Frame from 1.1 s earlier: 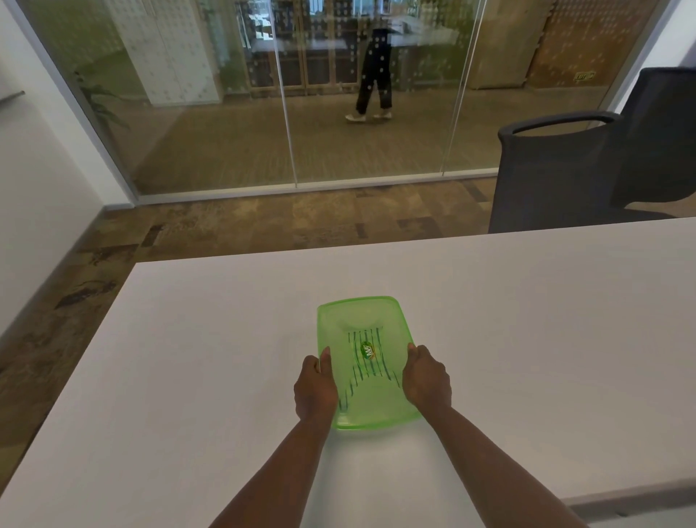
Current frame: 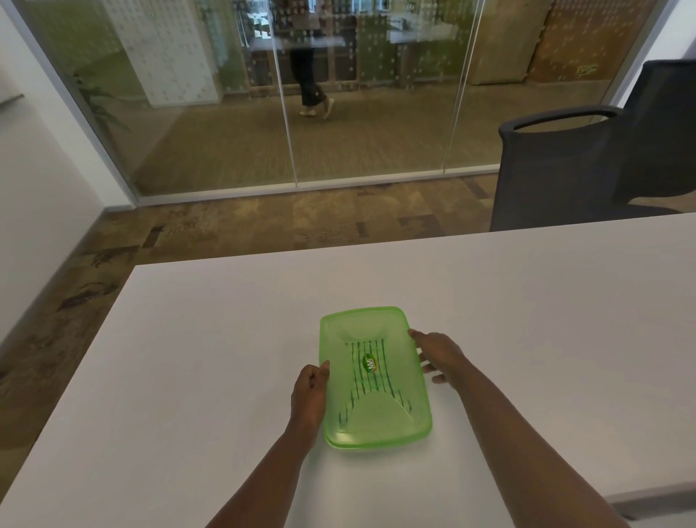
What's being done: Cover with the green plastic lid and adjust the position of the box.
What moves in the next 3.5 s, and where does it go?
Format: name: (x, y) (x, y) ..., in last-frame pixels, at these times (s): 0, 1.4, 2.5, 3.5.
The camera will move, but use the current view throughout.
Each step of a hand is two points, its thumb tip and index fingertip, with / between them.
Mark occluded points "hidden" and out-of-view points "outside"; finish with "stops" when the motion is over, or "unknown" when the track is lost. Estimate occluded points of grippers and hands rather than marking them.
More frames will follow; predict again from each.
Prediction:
green plastic box with lid: (373, 377) (375, 385) (370, 399) (189, 341)
left hand: (327, 363)/(323, 383) (330, 313)/(323, 336) (332, 461)/(317, 437) (180, 381)/(160, 375)
right hand: (408, 330)/(412, 349) (398, 304)/(402, 314) (410, 470)/(423, 445) (215, 389)/(243, 363)

